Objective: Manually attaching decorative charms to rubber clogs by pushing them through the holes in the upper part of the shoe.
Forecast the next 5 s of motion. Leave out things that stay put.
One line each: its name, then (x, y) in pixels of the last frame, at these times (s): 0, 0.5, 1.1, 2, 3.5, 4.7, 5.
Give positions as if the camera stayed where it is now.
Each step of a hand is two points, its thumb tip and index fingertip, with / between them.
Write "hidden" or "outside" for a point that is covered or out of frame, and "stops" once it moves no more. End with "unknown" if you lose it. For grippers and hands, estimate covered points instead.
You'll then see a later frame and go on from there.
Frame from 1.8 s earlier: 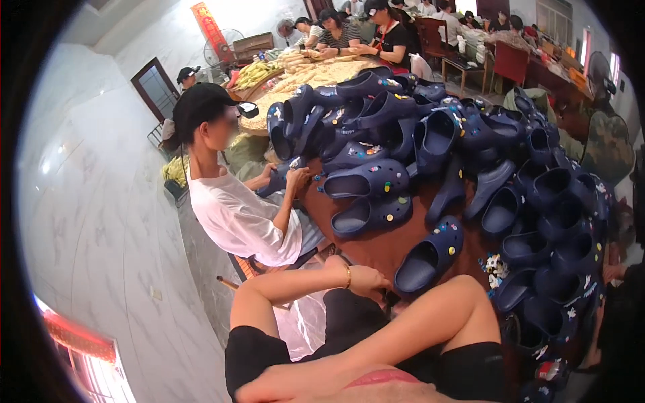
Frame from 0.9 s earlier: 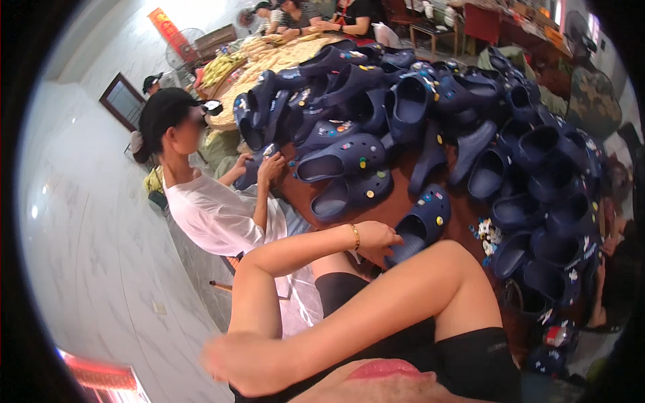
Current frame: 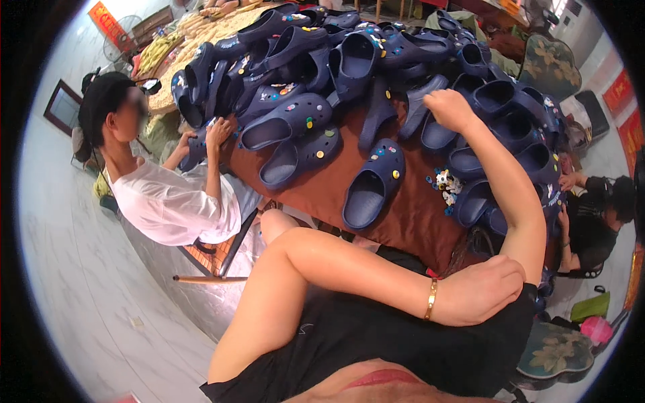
navy clog with small colorful charms: (374, 184) (374, 184) (390, 183) hidden hidden hidden hidden
white character charm: hidden hidden hidden hidden (438, 178) (372, 194) (368, 193)
left hand: (512, 310)/(517, 290) (498, 394)/(501, 382) (357, 267)/(366, 259) (345, 259)/(351, 247) (350, 207)/(353, 203) (363, 197)/(363, 189) (362, 196)/(361, 190)
right hand: (434, 107)/(433, 105) (436, 136)/(435, 133) (409, 179)/(413, 157) (527, 105)/(534, 98) (441, 181)/(442, 181) (373, 198)/(382, 189) (370, 198)/(382, 189)

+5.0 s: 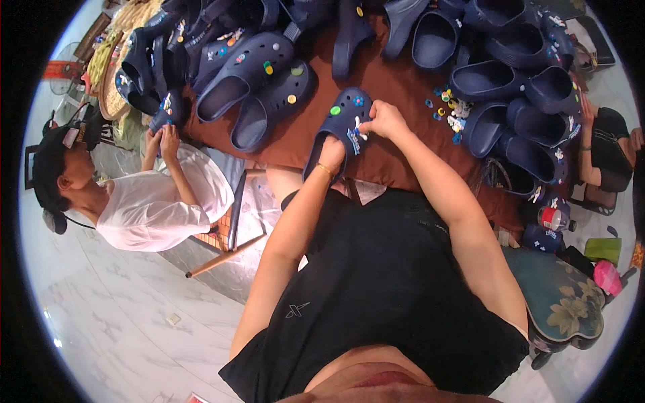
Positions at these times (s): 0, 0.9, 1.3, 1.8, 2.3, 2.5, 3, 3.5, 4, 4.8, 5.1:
navy clog with green, flower and lettering charms: (340, 129) outside outside stops
navy clog with blue and pale charms: (503, 12) (503, 12) (492, 15) (348, 127) (347, 123) (344, 129) (341, 140) (342, 135) (345, 133) (301, 77) (227, 31)
left hand: (352, 132)/(350, 124) outside (359, 126)/(355, 106) (323, 156)/(317, 133) (362, 130)/(350, 122) (364, 122)/(357, 139) (371, 131)/(361, 145) (365, 128)/(355, 139) (366, 131)/(355, 144) (289, 83)/(295, 76) (245, 36)/(231, 56)
right hand: (362, 132)/(375, 119) (471, 73)/(479, 65) (466, 35)/(468, 33) (360, 187)/(359, 176) (412, 115)/(412, 104) (376, 102)/(370, 88) (363, 105)/(362, 98) (351, 106)/(345, 102) (351, 113)/(348, 111) (450, 119)/(449, 116) (440, 111)/(439, 105)

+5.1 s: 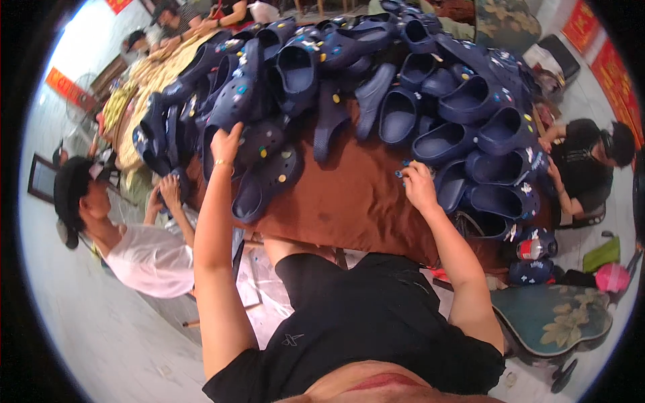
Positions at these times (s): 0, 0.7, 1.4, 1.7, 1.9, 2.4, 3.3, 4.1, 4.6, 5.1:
navy clog with blue and pale charms: (229, 116) (223, 141) (215, 54) hidden hidden hidden hidden hidden hidden hidden
navy clog with yellow and lettering charms: hidden (419, 41) (366, 61) (337, 180) (334, 201) stops
small shoe charm: hidden hidden hidden hidden hidden hidden hidden (397, 183) (358, 186) (356, 187)
left hand: (243, 122)/(231, 138) (227, 168)/(208, 161) (231, 51)/(210, 45) (331, 197)/(317, 167) (316, 216)/(311, 195) (332, 217)/(333, 212) (343, 205)/(345, 201) (337, 207)/(342, 195) (339, 208)/(337, 208) (341, 209)/(337, 211)
right hand: (408, 179)/(406, 174) (426, 53)/(426, 44) (401, 117)/(404, 104) (352, 248)/(351, 239) (355, 230)/(356, 224) (355, 200)/(350, 185) (353, 199)/(354, 193) (396, 185)/(401, 176) (361, 183)/(359, 182) (357, 187)/(363, 177)

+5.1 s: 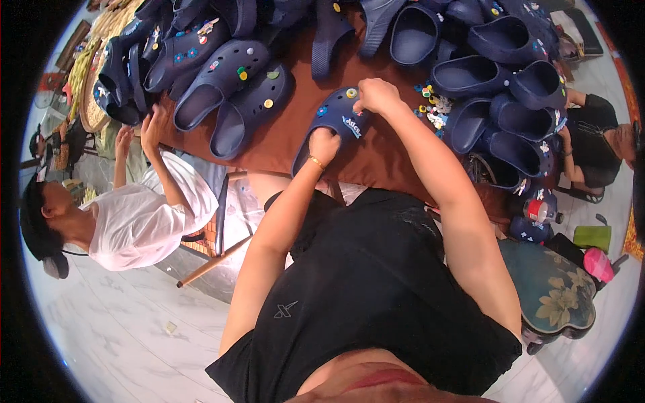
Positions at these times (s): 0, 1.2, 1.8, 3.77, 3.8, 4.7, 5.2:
navy clog with yellow and lettering charms: (333, 126) outside outside hidden hidden hidden hidden
navy clog with white bunny charm: (505, 39) (505, 39) (505, 39) (334, 127) (337, 126) stops
blue flower charm: hidden hidden hidden (407, 102) (407, 100) (360, 105) (354, 102)
left hand: (339, 133)/(335, 135) outside outside (339, 129)/(342, 123) (341, 126)/(345, 118) (342, 130)/(345, 131) (332, 122)/(337, 120)
right hand: (359, 109)/(367, 98) (378, 137)/(382, 138) (404, 64)/(405, 59) (413, 109)/(411, 105) (409, 104)/(407, 99) (368, 115)/(366, 110) (412, 106)/(411, 98)

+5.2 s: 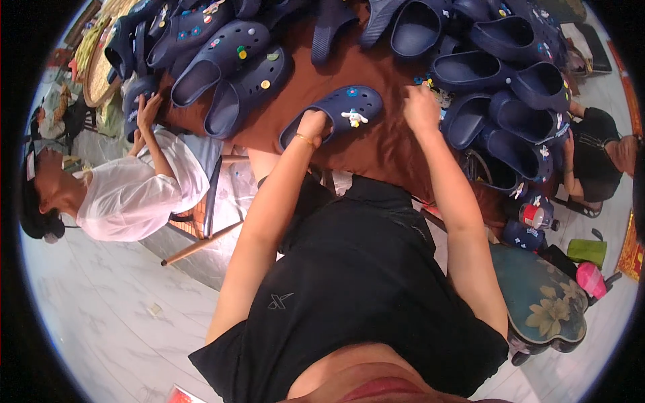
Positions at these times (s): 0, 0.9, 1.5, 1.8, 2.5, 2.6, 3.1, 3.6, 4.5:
navy clog with white bunny charm: (336, 114) (333, 115) (335, 116) (335, 116) hidden outside hidden hidden hidden
small pink and blue charm: (410, 92) (371, 102) (374, 107) (373, 105) hidden hidden hidden hidden hidden
left hand: (328, 109)/(334, 108) (333, 107)/(338, 109) (338, 109)/(344, 109) (346, 134)/(341, 121) unknown
right hand: (410, 99)/(410, 91) (375, 105)/(375, 99) (376, 105)/(377, 88) (399, 110)/(401, 106) (395, 117)/(395, 114) (397, 117)/(398, 114) (425, 59)/(429, 55) (460, 8)/(464, 7) outside

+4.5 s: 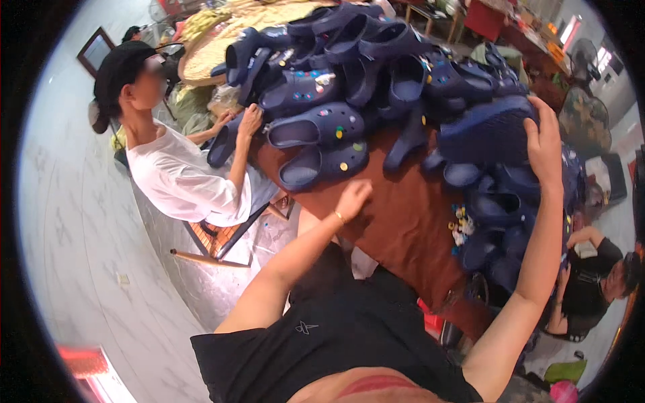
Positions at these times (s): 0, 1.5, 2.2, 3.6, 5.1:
plain navy clog: (486, 133) (385, 222) (385, 220) stops
left hand: (369, 190)/(369, 184) (386, 247)/(387, 232) (385, 244)/(389, 229) (392, 242)/(377, 237) (393, 241)/(379, 234)
right hand: (529, 117)/(532, 96) (456, 221)/(463, 211) (448, 224)/(452, 221) (423, 206)/(423, 204) (420, 216)/(424, 215)

